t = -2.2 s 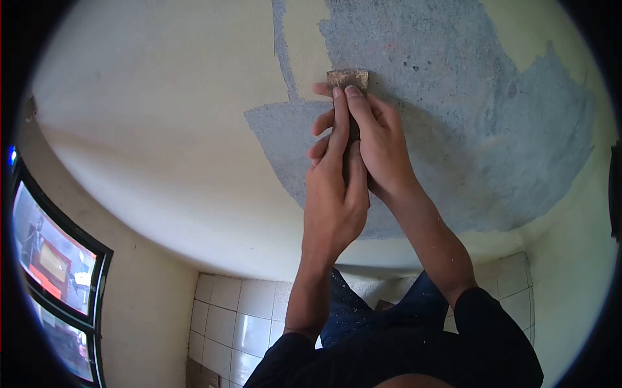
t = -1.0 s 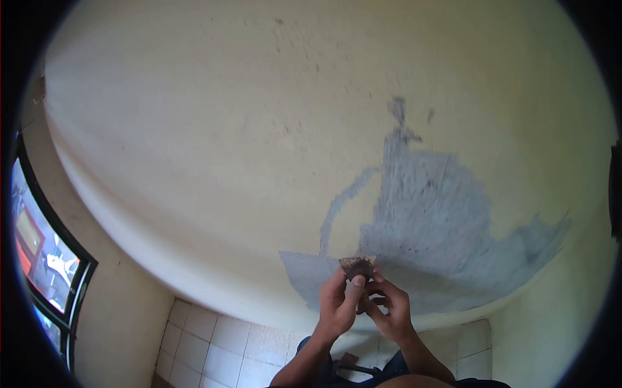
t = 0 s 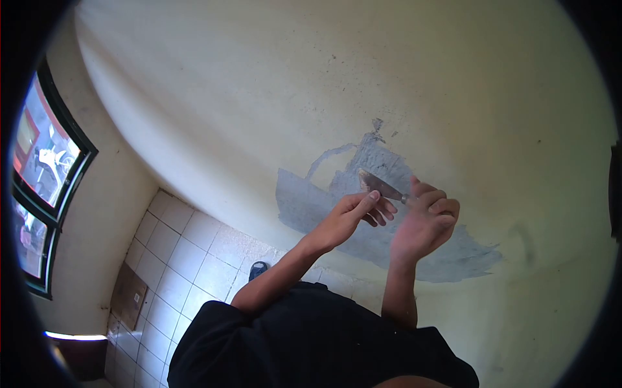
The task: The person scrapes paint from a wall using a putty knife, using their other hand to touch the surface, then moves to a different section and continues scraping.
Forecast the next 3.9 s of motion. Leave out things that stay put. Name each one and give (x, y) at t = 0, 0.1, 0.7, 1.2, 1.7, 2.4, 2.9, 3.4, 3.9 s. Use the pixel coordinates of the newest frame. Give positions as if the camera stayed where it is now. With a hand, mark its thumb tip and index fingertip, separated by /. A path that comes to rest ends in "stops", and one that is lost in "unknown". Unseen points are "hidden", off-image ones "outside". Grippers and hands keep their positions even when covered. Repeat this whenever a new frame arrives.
metal putty knife: (387, 190) (374, 199) (364, 162) (359, 155) (348, 150) (332, 161) (357, 175) (348, 154) (364, 154)
left hand: (377, 193)/(393, 212) (369, 205)/(381, 219) (266, 216)/(270, 210) (268, 199)/(271, 188) (269, 197)/(274, 188) (273, 195)/(279, 186) stops
right hand: (454, 217)/(431, 208) (457, 221)/(426, 209) (398, 206)/(380, 201) (384, 198)/(384, 211) (379, 170)/(370, 185) (353, 179)/(350, 191) (356, 215)/(357, 231) (362, 227)/(358, 221) (418, 210)/(393, 212)

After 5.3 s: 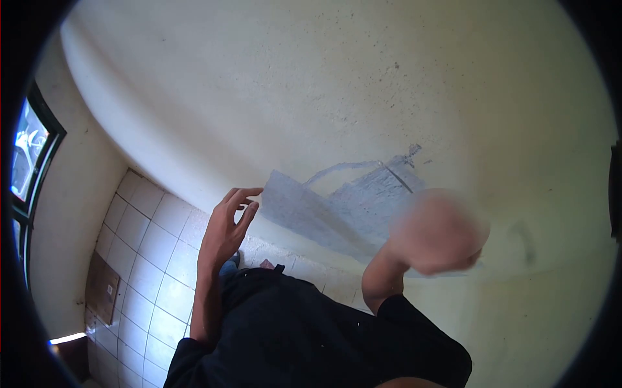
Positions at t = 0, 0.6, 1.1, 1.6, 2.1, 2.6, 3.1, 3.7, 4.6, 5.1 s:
metal putty knife: (403, 183) (397, 175) (399, 178) (400, 180) (387, 168) (390, 174) (393, 180) (393, 192) (355, 192) (409, 211)
left hand: (257, 202)/(260, 191) (253, 202)/(256, 192) (259, 200)/(262, 191) (256, 200)/(258, 190) (255, 201)/(259, 191) (257, 204)/(260, 193) (258, 199)/(261, 190) (253, 199)/(243, 161) (260, 198)/(262, 152) unknown
right hand: (426, 220)/(432, 235) (419, 200)/(426, 219) (421, 195)/(426, 216) (427, 187)/(422, 209) (434, 194)/(418, 212) (430, 198)/(423, 211) (419, 200)/(418, 219) (418, 220)/(418, 239) (386, 214)/(384, 225) (423, 266)/(424, 272)

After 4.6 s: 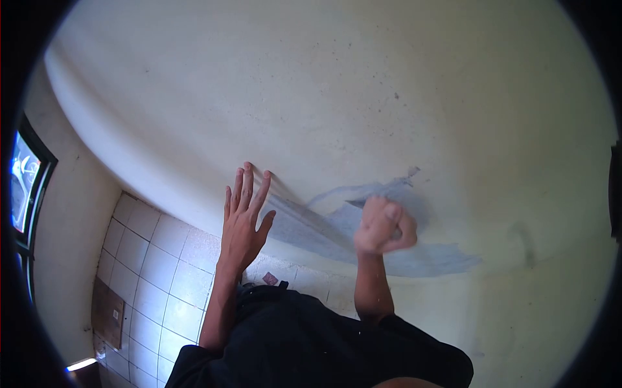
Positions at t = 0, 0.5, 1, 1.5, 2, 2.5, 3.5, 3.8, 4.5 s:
metal putty knife: (359, 204) (407, 217) (371, 212) (380, 214) (368, 204) (361, 212) (350, 212) (384, 217) (387, 221)
right hand: (387, 219)/(386, 229) (423, 259)/(424, 263) (402, 228)/(398, 244) (406, 259)/(399, 268) (391, 224)/(390, 243) (385, 234)/(386, 248) (373, 231)/(370, 224) (386, 248)/(382, 255) (386, 257)/(380, 257)

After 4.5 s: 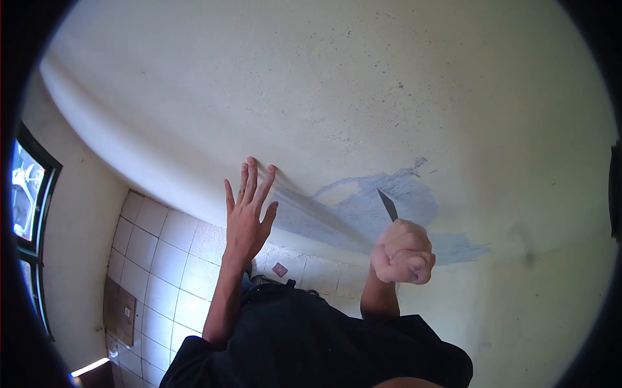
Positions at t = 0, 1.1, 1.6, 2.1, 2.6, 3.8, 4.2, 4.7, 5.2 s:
metal putty knife: (391, 208) (375, 207) (361, 204) (367, 202) (394, 199) (354, 199) (350, 203) (407, 213) (345, 197)
right hand: (390, 245)/(384, 245) (391, 232)/(386, 233) (379, 224)/(378, 223) (390, 219)/(386, 222) (417, 235)/(410, 237) (365, 218)/(366, 230) (359, 211)/(357, 221) (399, 247)/(394, 260) (350, 212)/(349, 227)

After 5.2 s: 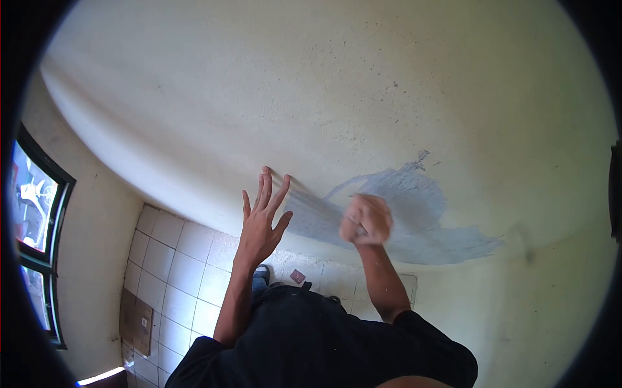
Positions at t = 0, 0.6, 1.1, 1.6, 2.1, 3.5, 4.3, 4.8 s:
metal putty knife: (354, 197) (399, 200) (392, 200) (349, 200) (367, 193) (361, 197) (365, 205) (379, 198)
right hand: (359, 211)/(359, 226) (402, 250)/(405, 260) (387, 235)/(386, 247) (361, 198)/(361, 212) (370, 225)/(377, 244) (373, 204)/(378, 224) (377, 219)/(380, 230) (387, 221)/(395, 236)

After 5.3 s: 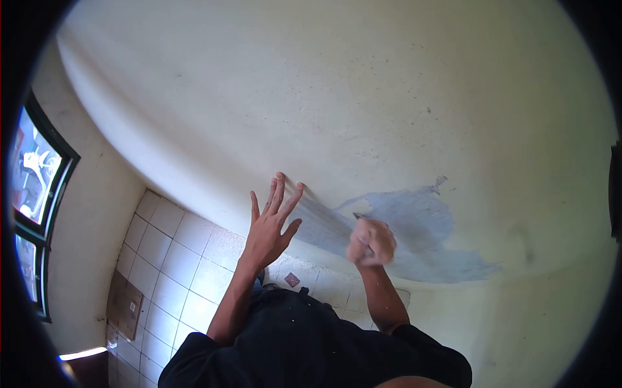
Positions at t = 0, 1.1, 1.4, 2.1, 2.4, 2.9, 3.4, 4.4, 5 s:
metal putty knife: (359, 216) (365, 214) (373, 213) (375, 229) (363, 214) (392, 235) (352, 211) hidden (374, 210)
right hand: (363, 228)/(366, 242) (340, 233)/(347, 241) (356, 233)/(370, 248) (342, 258)/(358, 267) (335, 249)/(354, 263) (364, 290)/(384, 296) (330, 237)/(341, 247) (341, 226)/(346, 237) (357, 237)/(368, 254)

